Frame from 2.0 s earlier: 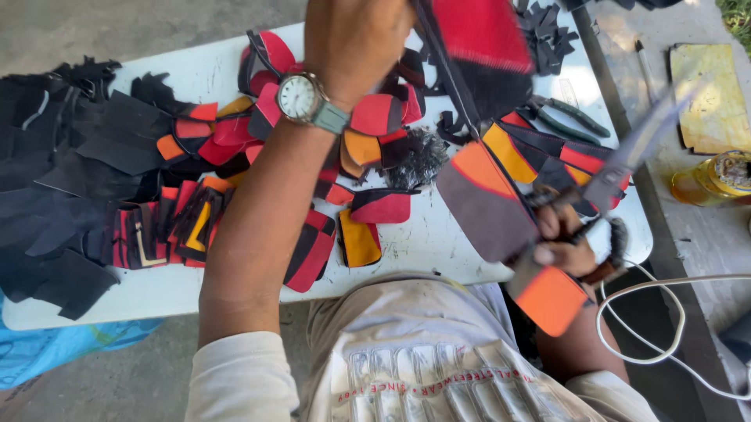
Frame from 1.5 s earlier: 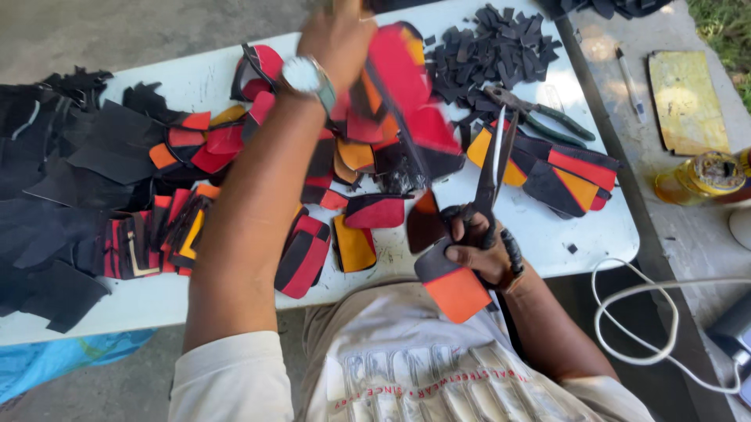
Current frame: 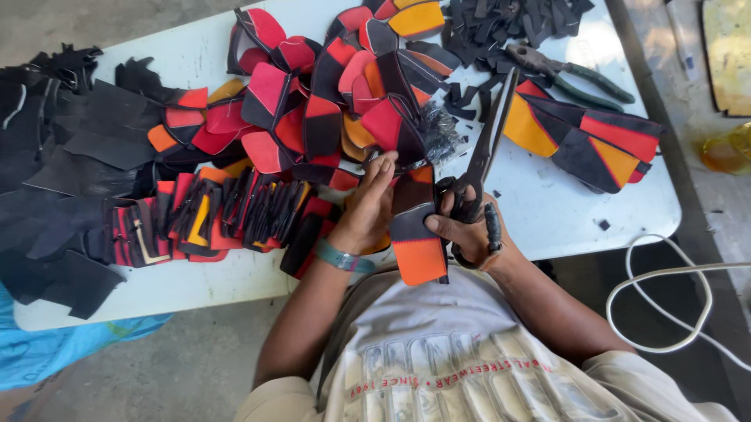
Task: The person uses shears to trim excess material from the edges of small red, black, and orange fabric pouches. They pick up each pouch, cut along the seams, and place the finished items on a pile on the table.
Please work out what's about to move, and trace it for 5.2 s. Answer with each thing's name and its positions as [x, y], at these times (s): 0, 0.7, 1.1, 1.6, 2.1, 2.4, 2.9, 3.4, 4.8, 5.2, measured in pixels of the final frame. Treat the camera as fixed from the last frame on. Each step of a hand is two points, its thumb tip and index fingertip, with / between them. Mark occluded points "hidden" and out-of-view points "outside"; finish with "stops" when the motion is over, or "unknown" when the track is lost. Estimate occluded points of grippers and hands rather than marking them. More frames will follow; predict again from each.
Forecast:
large metal shears: [476, 173] [458, 209] [454, 210] [449, 208] [478, 209] [470, 198] [471, 177] [482, 182] [483, 215] [477, 219]
orange and brown pouch pair: [417, 225] [401, 218] [402, 218] [406, 221] [394, 217] [390, 218] [380, 198] [382, 202] stops
left hand: [388, 161]/[402, 155] [393, 170]/[384, 109] [392, 179]/[392, 111] [402, 189]/[390, 121] [380, 168]/[360, 106] [378, 164]/[363, 111] [388, 171]/[374, 113] [384, 179]/[375, 136] [366, 208]/[371, 208] [377, 209]/[384, 209]
right hand: [429, 221]/[446, 212] [469, 243]/[471, 255] [464, 242]/[470, 257] [486, 236]/[470, 264] [472, 232]/[499, 224] [484, 225]/[504, 197] [489, 195]/[510, 174] [490, 200]/[505, 184] [487, 237]/[508, 219] [487, 236]/[509, 218]

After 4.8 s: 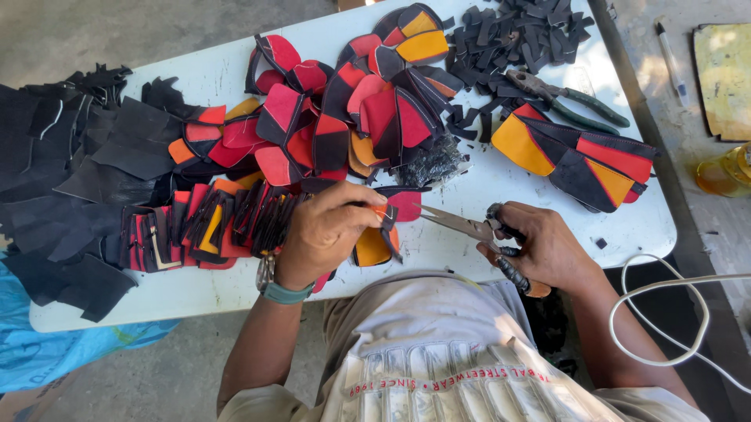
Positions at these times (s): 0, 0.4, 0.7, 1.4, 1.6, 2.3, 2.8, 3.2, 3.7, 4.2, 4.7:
large metal shears: [479, 230] [472, 233] [495, 178] [467, 150] [477, 185] [473, 213] [477, 190] [430, 233] [433, 230] [470, 214] [477, 206]
orange and brown pouch pair: [385, 223] [385, 218] [403, 220] [404, 212] [398, 207] [396, 207] [392, 206] [535, 182] [560, 148] stops
red and black pouch pair: [399, 204] [399, 204] hidden hidden hidden hidden hidden hidden hidden [384, 203] [363, 171]
left hand: [368, 219]/[372, 219] [378, 220]/[384, 220] [399, 224]/[402, 223] [392, 208]/[401, 209] [379, 203]/[390, 200] [385, 199]/[394, 196] [373, 198]/[383, 191] [460, 156]/[450, 152] [468, 143]/[468, 132] [383, 227]/[371, 183] [354, 169]/[355, 169]
right hand: [482, 250]/[502, 234] [482, 250]/[503, 233] [452, 231]/[471, 217] [429, 196]/[451, 187] [465, 206]/[490, 198] [489, 234]/[501, 210] [493, 221]/[499, 206] [453, 255]/[465, 239] [458, 254]/[470, 238] [465, 241]/[488, 240] [467, 234]/[491, 236]

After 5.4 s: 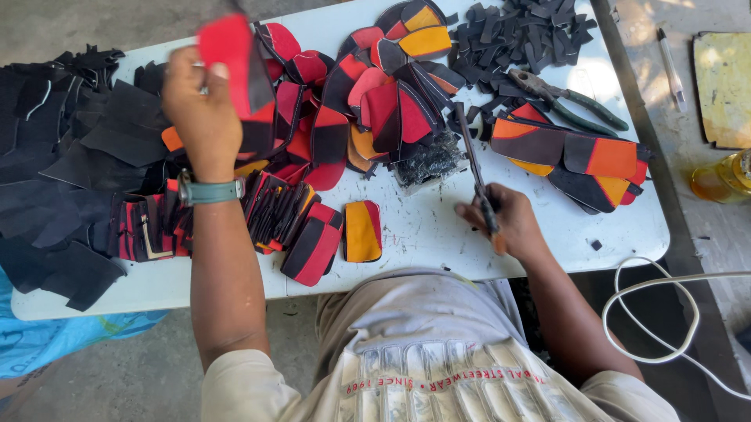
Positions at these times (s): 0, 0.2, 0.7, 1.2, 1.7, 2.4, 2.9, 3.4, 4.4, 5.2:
large metal shears: [479, 185] [439, 129] [466, 126] [450, 205] [439, 230] [439, 229] [438, 223] [447, 238] [457, 216] [457, 212]
red and black pouch pair: [237, 68] [310, 122] [388, 169] [384, 195] [383, 228] [387, 234] [389, 234] [385, 232] [387, 232] [390, 237]
black pouch pair with orange stripe: hidden hidden hidden hidden [391, 113] [376, 127] [377, 134] [375, 137] hidden hidden
long chain of red, black and orange pouches: [345, 103] [345, 96] [338, 103] [332, 96] [332, 95] [336, 97] stops
left hand: [226, 71]/[211, 66] [294, 112]/[289, 102] [351, 150]/[394, 150] [381, 155]/[351, 104] [376, 162]/[376, 118] [382, 161]/[394, 142] [389, 192]/[392, 144] [377, 185]/[387, 133] [372, 198]/[378, 143] [383, 203]/[391, 149]
right hand: [455, 208]/[473, 208] [405, 163]/[424, 147] [416, 197]/[438, 180] [421, 257]/[439, 244] [426, 281]/[445, 276] [448, 263]/[454, 273] [457, 255]/[462, 274] [475, 259]/[473, 281] [455, 243]/[483, 236] [450, 239]/[480, 228]

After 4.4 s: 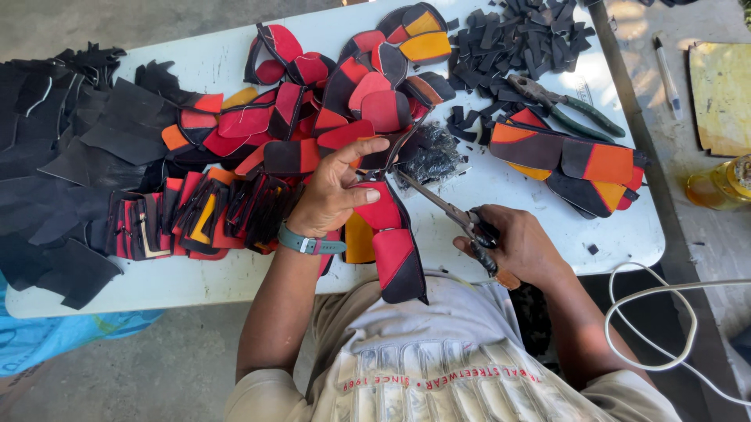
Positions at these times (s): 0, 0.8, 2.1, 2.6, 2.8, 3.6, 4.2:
large metal shears: [460, 218] [460, 214] [467, 236] [461, 240] [459, 239] [442, 249] [478, 224]
red and black pouch pair: [391, 232] [393, 237] [393, 216] [386, 216] [385, 217] [600, 166] [572, 137]
left hand: [377, 198]/[383, 144] [388, 203]/[397, 150] [367, 223]/[373, 229] [365, 224]/[364, 229] [364, 222]/[365, 226] [516, 144]/[493, 141] [397, 145]/[394, 143]
right hand: [457, 245]/[485, 238] [453, 240]/[483, 231] [477, 254]/[489, 231] [475, 259]/[480, 235] [472, 259]/[478, 235] [468, 268]/[470, 254] [481, 244]/[492, 223]

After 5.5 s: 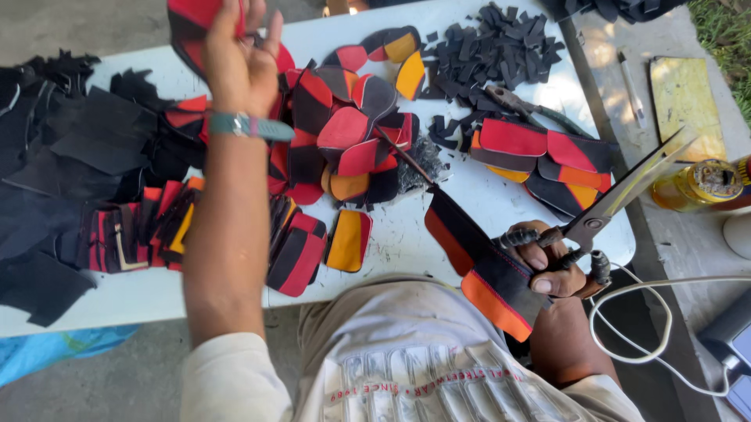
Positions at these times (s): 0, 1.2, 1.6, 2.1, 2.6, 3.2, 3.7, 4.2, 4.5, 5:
large metal shears: [591, 223] [563, 214] [599, 187] [565, 191] [573, 193] [595, 178] [581, 182] [477, 206] [494, 197] [502, 211]
black pouch pair with orange stripe: [481, 267] [459, 254] [490, 242] [477, 248] [479, 248] [491, 230] [481, 242] [414, 249] [434, 251] [420, 237]
long chain of red, black and orange pouches: [323, 111] [348, 117] [320, 136] [320, 136] [323, 132] [322, 122] [320, 117] [315, 106] [322, 113] [315, 114]
right hand: [542, 284]/[543, 260] [510, 270]/[520, 247] [539, 248]/[546, 231] [513, 248]/[523, 230] [522, 253]/[531, 235] [539, 236]/[545, 222] [531, 253]/[533, 234] [452, 269]/[458, 254] [462, 252]/[467, 240] [453, 270]/[466, 254]

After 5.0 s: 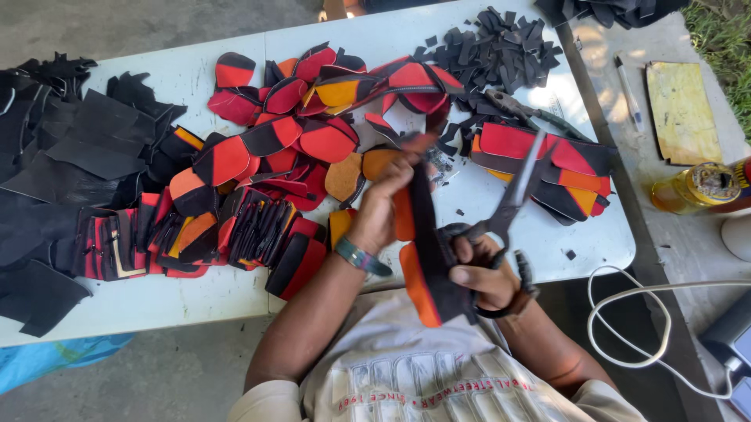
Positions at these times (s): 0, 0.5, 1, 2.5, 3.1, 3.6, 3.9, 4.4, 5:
large metal shears: [505, 213] [435, 231] [435, 240] [461, 226] [458, 202] [459, 196] [461, 198] [462, 191] [471, 208]
black pouch pair with orange stripe: [422, 240] [389, 250] [389, 252] [380, 235] [383, 244] [385, 244] [385, 244] [385, 245] [390, 239]
left hand: [404, 167]/[417, 156] [385, 202]/[393, 147] [383, 205]/[390, 142] [366, 191]/[350, 138] [387, 184]/[381, 141] [381, 182]/[379, 145] [381, 185]/[380, 150] [375, 186]/[377, 153] [373, 179]/[371, 149]
right hand: [457, 274]/[469, 257] [428, 283]/[438, 278] [453, 275]/[447, 284] [453, 249]/[479, 245] [475, 215]/[500, 205] [500, 200]/[503, 191] [480, 206]/[502, 197] [487, 195]/[509, 184] [489, 223]/[511, 215]

